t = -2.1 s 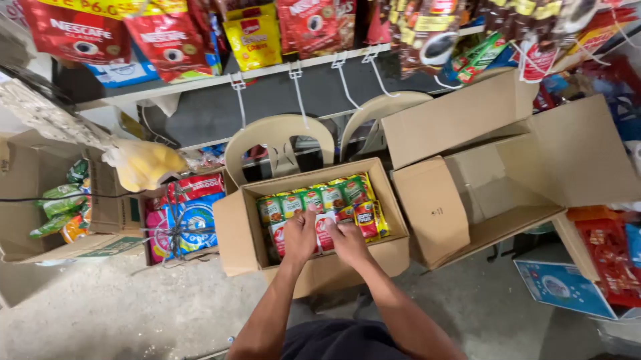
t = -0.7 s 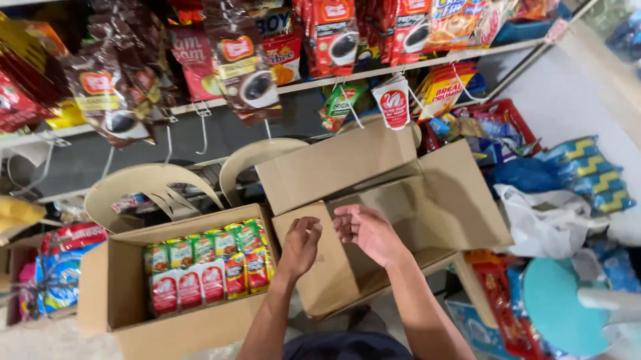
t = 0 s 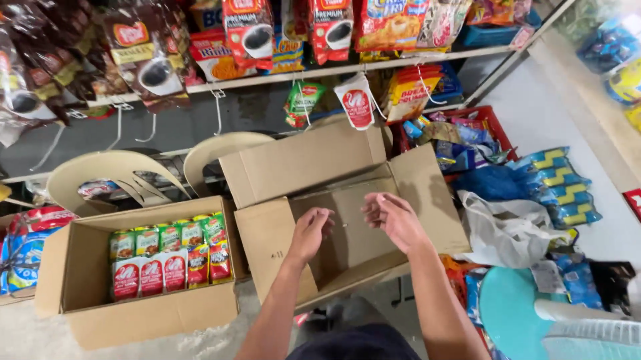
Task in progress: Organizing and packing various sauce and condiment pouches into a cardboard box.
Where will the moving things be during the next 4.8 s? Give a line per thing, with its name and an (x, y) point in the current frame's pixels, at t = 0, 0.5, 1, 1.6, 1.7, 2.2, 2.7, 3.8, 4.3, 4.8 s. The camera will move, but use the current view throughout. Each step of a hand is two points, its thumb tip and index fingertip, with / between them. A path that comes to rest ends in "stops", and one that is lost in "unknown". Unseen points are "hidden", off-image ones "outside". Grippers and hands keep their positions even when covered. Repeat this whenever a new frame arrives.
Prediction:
red and white soy sauce pouch: (356, 103) (356, 103) (364, 97) (375, 124) (379, 135) (380, 163) (349, 187) (264, 238) (168, 254) (171, 281)
left hand: (323, 211)/(332, 214) (353, 154)/(351, 147) (362, 106)/(345, 100) (370, 118)/(366, 119) (377, 125)/(374, 125) (375, 154)/(374, 158) (337, 180)/(331, 184) (242, 241)/(245, 236) (150, 251)/(158, 249) (152, 298)/(157, 278)
right hand: (381, 198)/(369, 199) (410, 130)/(403, 127) (380, 91)/(378, 83) (387, 112)/(388, 113) (391, 123)/(392, 123) (391, 151)/(389, 151) (350, 214)/(342, 201) (270, 262)/(259, 255) (200, 237)/(185, 258) (164, 282)/(166, 260)

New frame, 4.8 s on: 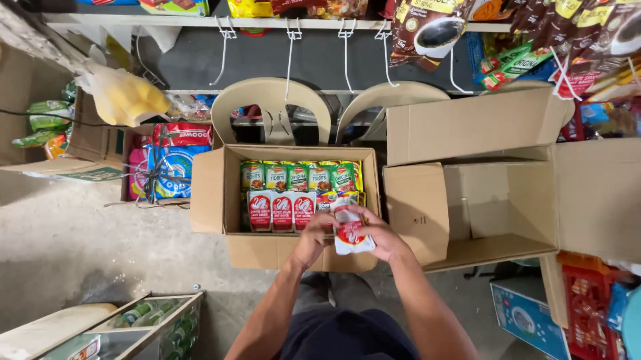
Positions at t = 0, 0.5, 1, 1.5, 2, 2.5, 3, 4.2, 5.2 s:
red and white soy sauce pouch: (351, 230) (351, 202) (363, 168) (365, 168) (361, 167) (360, 168) (360, 168) (368, 165) (365, 178)
left hand: (333, 242)/(337, 223) (348, 208)/(341, 199) (361, 182)/(359, 168) (358, 179)/(351, 179) (357, 174)/(360, 157) (341, 195)/(339, 189) (348, 196)/(344, 208) (378, 174)/(375, 174) (359, 169)/(352, 161)
right hand: (354, 233)/(347, 208) (355, 209)/(357, 190) (355, 197)/(364, 174) (353, 195)/(357, 174) (350, 212)/(363, 193) (356, 202)/(358, 199) (364, 198)/(366, 209) (372, 182)/(368, 175) (365, 195)/(360, 190)

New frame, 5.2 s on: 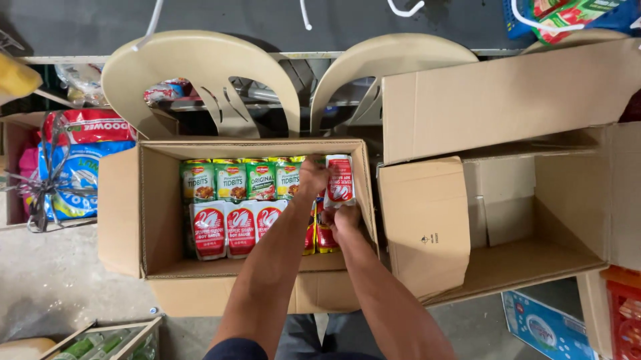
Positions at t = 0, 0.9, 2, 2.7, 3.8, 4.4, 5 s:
red and white soy sauce pouch: outside outside outside outside outside (631, 203) (522, 282)
left hand: (332, 168)/(323, 156) (334, 287)/(333, 273) (528, 314)/(533, 283) (615, 178)/(605, 169) outside outside (614, 350)/(585, 336)
right hand: (339, 202)/(334, 195) (359, 265)/(354, 279) (608, 316)/(557, 312) outside outside outside (519, 324)/(506, 282)

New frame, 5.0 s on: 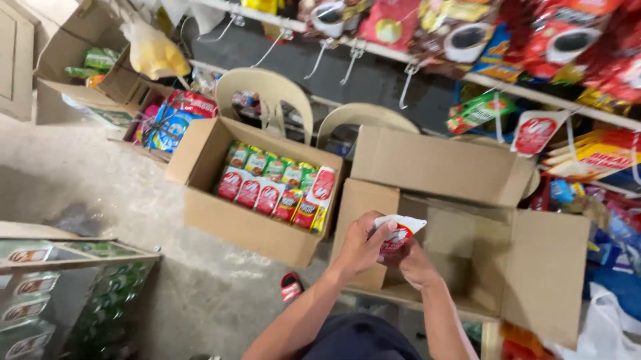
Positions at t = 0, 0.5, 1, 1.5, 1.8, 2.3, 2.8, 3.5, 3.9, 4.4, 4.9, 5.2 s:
red and white soy sauce pouch: (396, 238) (377, 251) (323, 224) (277, 199) (287, 195) (297, 174) (299, 172) (300, 176) (305, 165) stops
left hand: (393, 224)/(391, 229) (355, 243)/(360, 236) (294, 209)/(304, 204) (271, 188)/(276, 182) (284, 183)/(285, 181) (293, 183)/(295, 160) (296, 163)/(285, 150) (296, 166)/(287, 159) (276, 170)/(275, 174) (257, 193)/(263, 170) (240, 161)/(262, 173) (280, 191)/(290, 162)
right hand: (379, 255)/(383, 231) (371, 256)/(370, 242) (328, 209)/(333, 196) (276, 191)/(283, 183) (289, 188)/(293, 184) (296, 182)/(302, 167) (294, 182)/(309, 163) (290, 192)/(302, 178) (285, 197)/(287, 203) (272, 172)/(239, 166) (201, 163)/(228, 137) (307, 190)/(311, 180)

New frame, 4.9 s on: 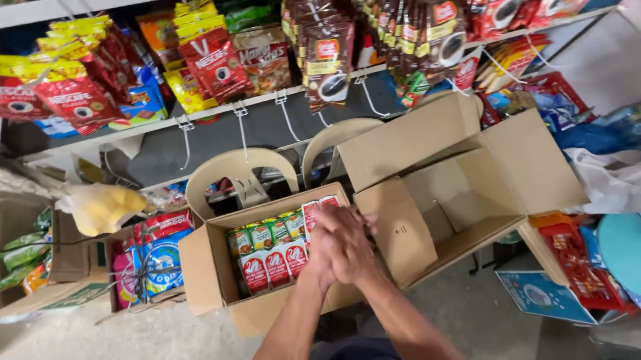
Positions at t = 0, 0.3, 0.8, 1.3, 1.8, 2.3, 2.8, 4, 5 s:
red and white soy sauce pouch: (466, 71) (466, 71) (466, 71) (466, 71) (466, 71) (468, 55) (468, 64) (487, 123) (396, 166)
left hand: (334, 213)/(356, 210) (396, 208)/(384, 182) (485, 202)/(486, 223) (507, 196)/(501, 168) (467, 128)/(460, 131) (488, 60)/(463, 58) (491, 55)/(480, 53) (508, 101)/(499, 108) (410, 160)/(404, 151)
right hand: (327, 229)/(335, 192) (402, 198)/(395, 190) (489, 190)/(488, 214) (527, 168)/(489, 170) (542, 107)/(519, 109) (509, 46)/(503, 41) (498, 52)/(494, 52) (515, 109)/(509, 105) (411, 180)/(401, 166)

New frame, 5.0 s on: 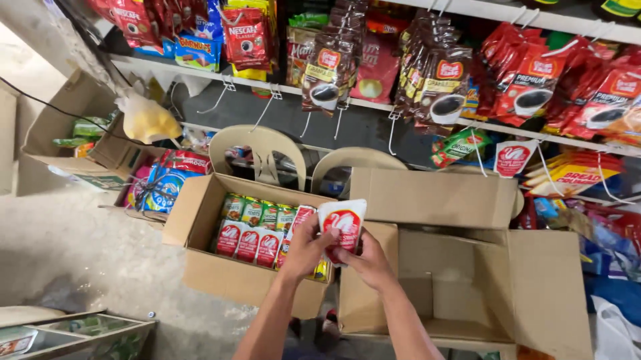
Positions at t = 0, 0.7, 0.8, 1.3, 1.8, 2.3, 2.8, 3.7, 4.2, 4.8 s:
red and white soy sauce pouch: (340, 229) (267, 206) (263, 205) (272, 212) (289, 215) (290, 226) stops
left hand: (337, 230)/(339, 219) (236, 190)/(248, 193) (230, 187)/(241, 188) (231, 189)/(245, 181) (279, 202)/(284, 201) (287, 226)/(277, 210) (293, 218)/(291, 197) (289, 225)/(293, 206) (253, 224)/(258, 208) (241, 239)/(240, 245)
right hand: (336, 250)/(340, 232) (252, 223)/(263, 210) (250, 221)/(261, 210) (271, 210)/(283, 197) (288, 202)/(297, 194) (297, 219)/(300, 209) (291, 215)/(304, 201) (297, 219)/(309, 204) (293, 229)/(310, 215) (287, 246)/(285, 263)

